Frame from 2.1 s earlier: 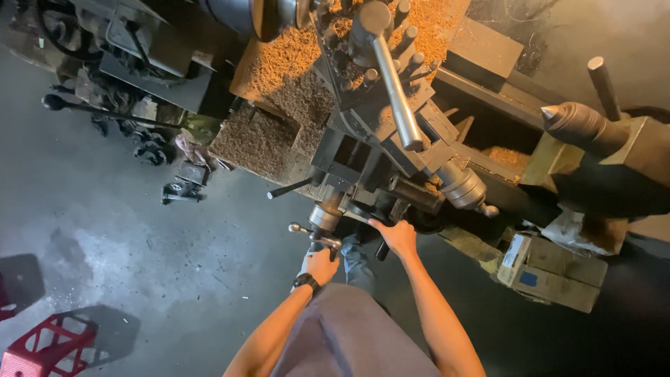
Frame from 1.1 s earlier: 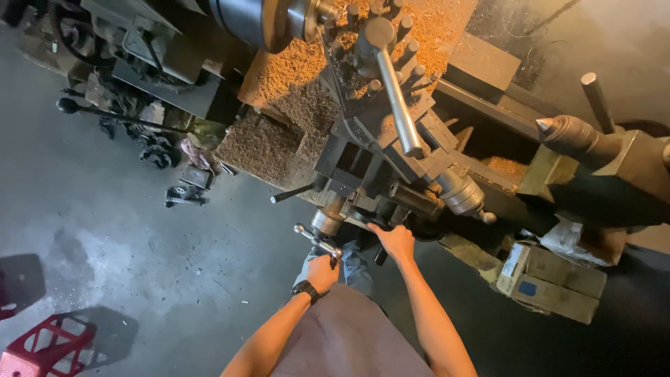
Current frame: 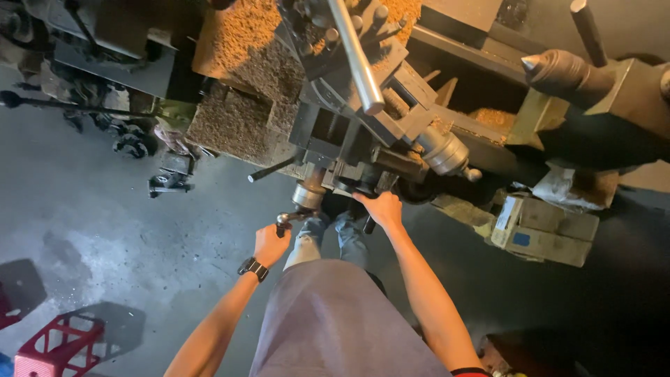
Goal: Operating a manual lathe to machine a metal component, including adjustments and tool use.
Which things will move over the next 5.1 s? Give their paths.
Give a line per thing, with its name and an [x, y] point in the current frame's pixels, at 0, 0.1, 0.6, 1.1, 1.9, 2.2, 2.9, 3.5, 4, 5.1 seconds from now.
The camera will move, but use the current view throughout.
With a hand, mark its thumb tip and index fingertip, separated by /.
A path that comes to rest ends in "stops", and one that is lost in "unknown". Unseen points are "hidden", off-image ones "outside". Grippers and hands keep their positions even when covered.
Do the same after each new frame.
left hand: [289, 230]/[284, 232] [295, 234]/[295, 234] [331, 238]/[330, 239] [296, 231]/[292, 227] [315, 242]/[316, 240] [327, 238]/[328, 236] [281, 222]/[278, 223] [322, 237]/[323, 237] [314, 217]/[311, 214] [327, 231]/[328, 229]
right hand: [355, 197]/[380, 205] [354, 197]/[379, 203] [358, 199]/[376, 198] [359, 201]/[380, 204] [358, 199]/[380, 202] [358, 200]/[376, 199] [359, 198]/[379, 197] [358, 196]/[378, 190] stops

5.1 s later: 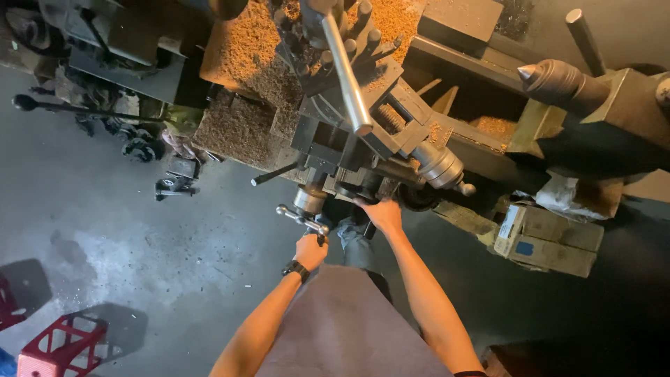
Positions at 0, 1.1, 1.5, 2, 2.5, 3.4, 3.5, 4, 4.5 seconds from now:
left hand: [325, 243]/[326, 241] [289, 232]/[289, 231] [297, 238]/[291, 224] [320, 231]/[311, 224] [312, 240]/[311, 239] [305, 229]/[291, 208] [314, 232]/[303, 217] [324, 243]/[318, 241] [282, 226]/[281, 223]

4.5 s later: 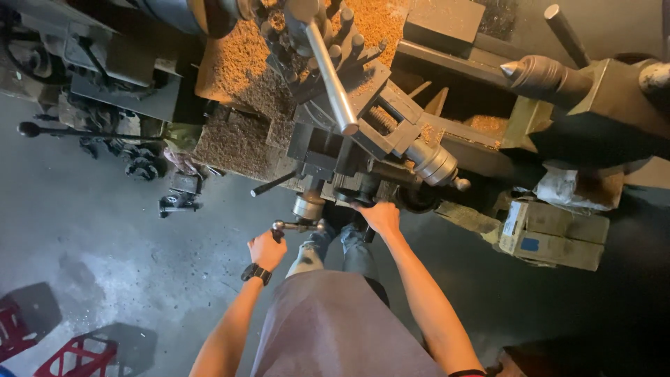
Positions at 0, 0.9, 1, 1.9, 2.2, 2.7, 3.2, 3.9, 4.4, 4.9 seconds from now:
chrome ball crank handle: [298, 226] [303, 229] [303, 228] [303, 232] [300, 238] [308, 237] [305, 231] stops
left hand: [282, 240]/[280, 237] [326, 251]/[321, 250] [325, 252]/[319, 251] [290, 237]/[287, 233] [313, 246]/[307, 242] [315, 254]/[310, 258] [286, 237]/[282, 240] [331, 256]/[325, 252] [292, 241]/[287, 245] [332, 252]/[328, 253]

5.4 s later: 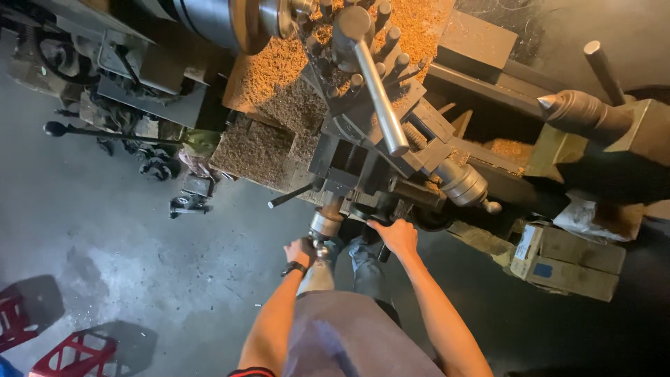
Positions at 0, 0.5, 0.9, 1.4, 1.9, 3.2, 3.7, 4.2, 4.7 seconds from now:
left hand: [314, 247]/[313, 243] [303, 257]/[303, 256] [326, 269]/[328, 268] [335, 262]/[330, 265] [297, 244]/[292, 250] [330, 254]/[326, 253] [298, 243]/[294, 248] [314, 266]/[315, 267] [339, 263]/[333, 265]

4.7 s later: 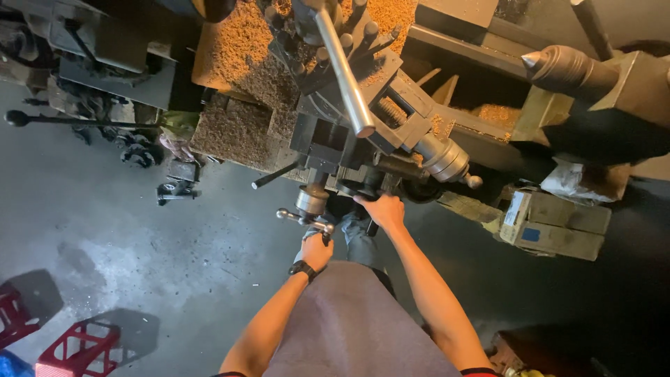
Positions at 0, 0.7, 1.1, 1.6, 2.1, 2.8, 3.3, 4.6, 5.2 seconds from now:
chrome ball crank handle: [306, 221] [306, 222] [306, 219] [314, 217] [316, 219] [312, 220] [301, 228] [315, 220] [320, 213]
black carriage handwheel: [362, 191] [363, 191] [361, 190] [364, 189] [364, 189] [368, 195] [372, 208] [374, 200] [369, 198]
left hand: [332, 240]/[327, 242] [294, 224]/[292, 223] [292, 232]/[286, 236] [330, 243]/[332, 241] [328, 226]/[325, 221] [295, 235]/[295, 232] [304, 238]/[289, 216] [370, 222]/[373, 209] [376, 221]/[379, 209]
right hand: [356, 200]/[377, 198] [357, 198]/[379, 197] [357, 197]/[383, 196] [357, 196]/[386, 197] [357, 198]/[387, 195] [364, 203]/[383, 191] [368, 223]/[368, 236] [340, 220]/[342, 226] [369, 204]/[373, 206]

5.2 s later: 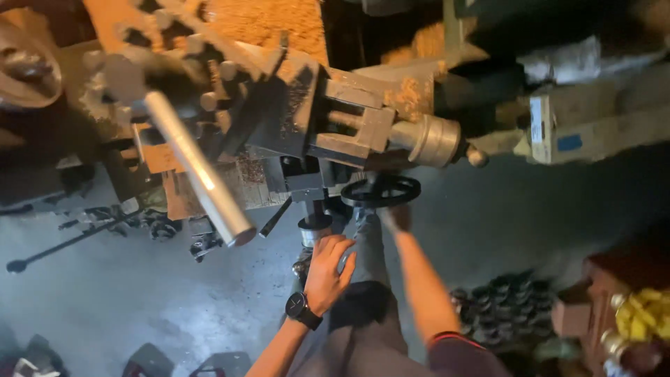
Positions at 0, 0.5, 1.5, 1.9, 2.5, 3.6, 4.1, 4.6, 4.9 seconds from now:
chrome ball crank handle: [306, 260] [355, 265] [355, 265] [355, 265] [355, 265] [355, 265] [355, 265] hidden hidden
black carriage handwheel: [380, 192] [410, 194] [410, 194] [410, 194] [410, 194] [410, 194] hidden hidden hidden
long steel tool post lever: [199, 168] [199, 168] [199, 168] outside outside [107, 14] stops
square tool post with bolts: [173, 89] [173, 89] [173, 89] [319, 88] [340, 63] [251, 80] stops
round lathe chuck: [21, 68] [21, 68] [21, 68] [21, 68] [21, 68] [5, 49] outside [5, 105] outside
left hand: [354, 257]/[352, 243] [166, 245]/[160, 237] [107, 251]/[75, 228] [301, 174]/[166, 111] [284, 124]/outside outside outside outside outside
right hand: [382, 199]/[389, 197] [378, 252]/[374, 236] outside outside outside [215, 186]/[220, 181] [234, 149]/[247, 141] [227, 169]/[239, 171] [227, 193]/[239, 201]

